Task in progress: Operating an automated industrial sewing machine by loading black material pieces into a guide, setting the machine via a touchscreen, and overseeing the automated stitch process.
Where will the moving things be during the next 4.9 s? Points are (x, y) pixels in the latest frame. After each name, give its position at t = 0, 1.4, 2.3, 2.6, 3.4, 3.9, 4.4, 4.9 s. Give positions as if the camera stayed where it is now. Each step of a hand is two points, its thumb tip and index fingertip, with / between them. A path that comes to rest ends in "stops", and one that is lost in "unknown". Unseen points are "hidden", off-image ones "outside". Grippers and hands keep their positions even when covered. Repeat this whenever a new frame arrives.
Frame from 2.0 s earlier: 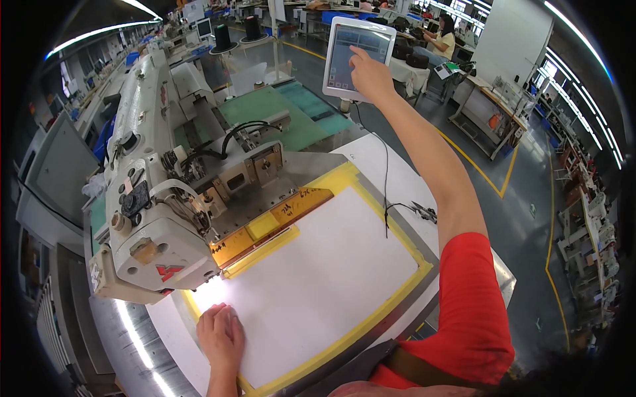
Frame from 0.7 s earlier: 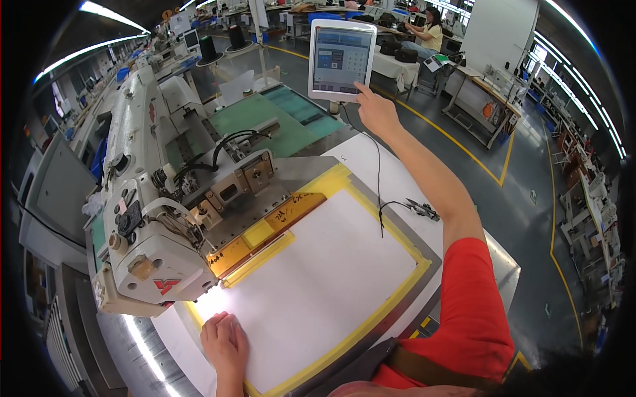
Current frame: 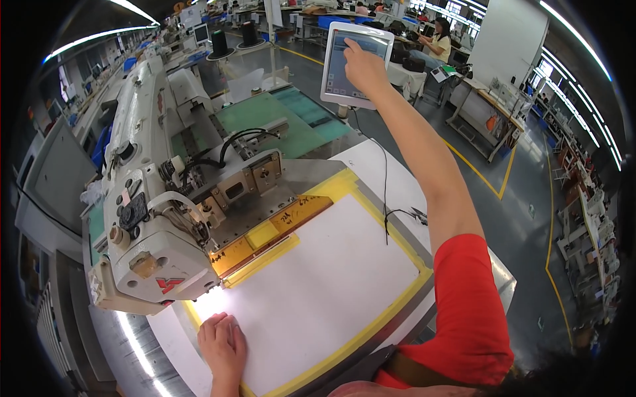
left hand: (234, 330)/(229, 319) (233, 330)/(228, 319) (234, 330)/(228, 318) (233, 330)/(228, 318) (232, 328)/(228, 317) (234, 324)/(230, 315) outside outside
right hand: (350, 64)/(349, 57) (364, 92)/(363, 82) (372, 86)/(371, 79) (376, 109)/(375, 102) (379, 124)/(378, 116) (354, 189)/(346, 186) (285, 350)/(278, 358) (284, 347)/(276, 354)

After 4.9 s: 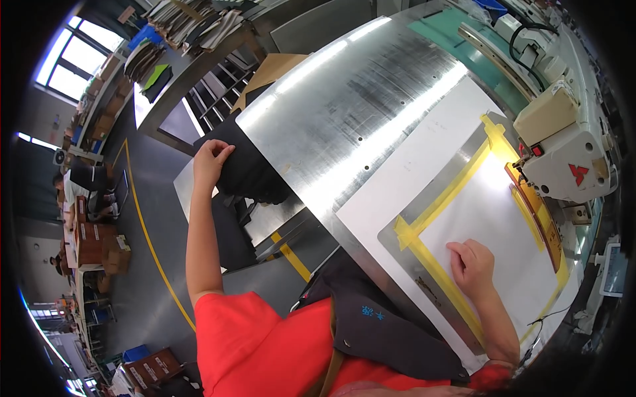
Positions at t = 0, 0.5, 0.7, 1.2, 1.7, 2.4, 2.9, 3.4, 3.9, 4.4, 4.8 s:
black fabric piece with slit: (238, 152) (235, 151) (233, 148) (302, 101) (486, 189) (419, 224) (420, 224) (419, 223) (418, 223) (420, 222) (424, 226)
stack of black fabric pieces: (246, 164) (246, 164) (246, 164) (246, 164) (246, 164) (246, 164) (235, 152) (232, 152) (251, 48) (323, 126) (324, 122)
left hand: (234, 150)/(225, 148) (232, 145)/(227, 146) (213, 141)/(208, 142) (263, 78)/(263, 77) (486, 163)/(486, 161) (245, 174)/(229, 147) (236, 173)/(236, 147) (196, 146)/(202, 129) (213, 77)/(220, 46) (286, 154)/(309, 141) (272, 133)/(298, 128)
right hand: (455, 251)/(452, 246) (455, 250)/(452, 245) (454, 250)/(452, 245) (429, 213)/(445, 168) (468, 225)/(463, 202) (465, 238)/(462, 233) (466, 237)/(463, 233) (466, 237)/(463, 232) (465, 239)/(463, 233) (470, 242)/(470, 236) (475, 239)/(472, 233)

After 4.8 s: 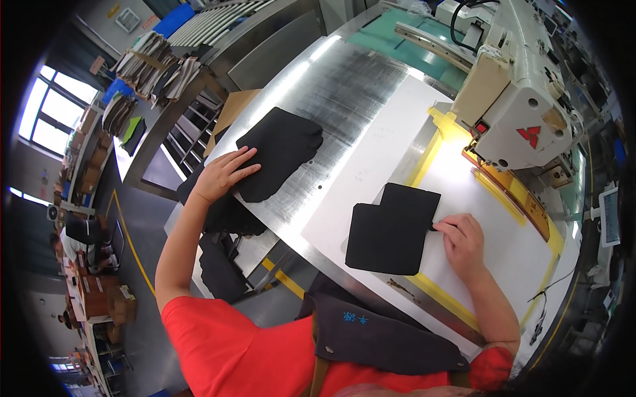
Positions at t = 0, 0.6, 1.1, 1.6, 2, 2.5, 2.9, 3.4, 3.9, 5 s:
black fabric piece with slit: (394, 229) (395, 226) (395, 227) (403, 179) (474, 191) (500, 190) (501, 189) stops
left hand: (238, 170)/(260, 162) (228, 133)/(254, 121) (395, 200)/(401, 175) (407, 147)/(406, 135) (436, 178)/(440, 174) (466, 234)/(487, 200) (464, 223)/(484, 190) (463, 220)/(482, 194) stops
right hand: (447, 230)/(440, 226) (450, 231)/(451, 227) (437, 257)/(425, 251) (443, 207)/(436, 197) (497, 226)/(498, 208) (481, 235)/(502, 211) stops

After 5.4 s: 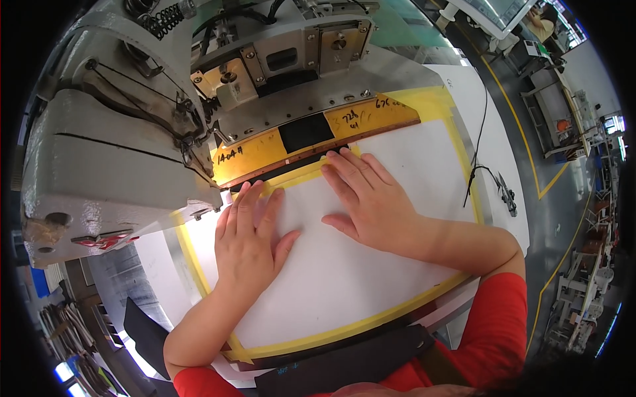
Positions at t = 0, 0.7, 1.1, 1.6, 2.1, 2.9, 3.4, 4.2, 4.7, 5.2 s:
black fabric piece with tab: hidden hidden hidden hidden hidden hidden hidden hidden outside (245, 386)
left hand: (291, 233)/(276, 191) (289, 233)/(274, 190) (294, 234)/(274, 189) (290, 234)/(272, 189) (288, 235)/(272, 192) (301, 232)/(279, 194) (302, 231)/(278, 192) (293, 238)/(275, 207) outside (244, 375)/(251, 380)
right hand: (329, 218)/(329, 169) (329, 219)/(326, 174) (327, 219)/(326, 173) (326, 220)/(324, 173) (328, 222)/(325, 175) (342, 213)/(332, 170) (341, 214)/(333, 169) (328, 213)/(316, 187) (352, 164)/(341, 147) (340, 188)/(326, 174)

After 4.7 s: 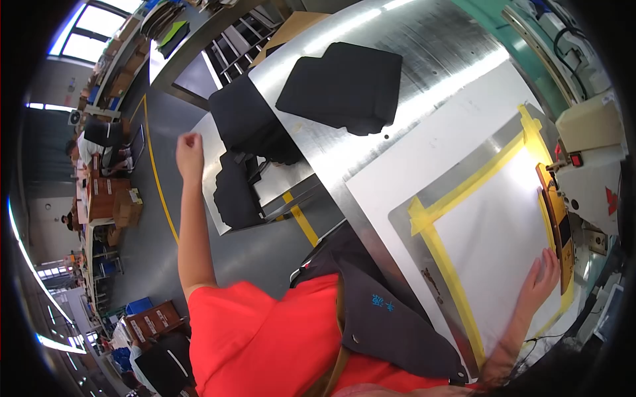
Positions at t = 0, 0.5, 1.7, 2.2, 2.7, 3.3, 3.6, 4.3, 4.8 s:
black fabric piece with tab: (237, 191) (238, 191) (456, 186) (471, 273) (488, 265) (505, 250) (506, 250) (504, 242) (507, 238)
left hand: (202, 136)/(197, 136) (250, 186)/(244, 195) (469, 211)/(476, 212) (497, 248)/(511, 234) (517, 230)/(524, 227) (511, 231)/(530, 216) (509, 230)/(532, 211) stops
right hand: (539, 260)/(546, 249) (530, 258)/(535, 245) (446, 265)/(471, 196) (505, 277)/(500, 263) (526, 245)/(527, 243) (540, 218)/(545, 220) (542, 215)/(548, 218) (543, 255)/(551, 248) (521, 235)/(536, 220)

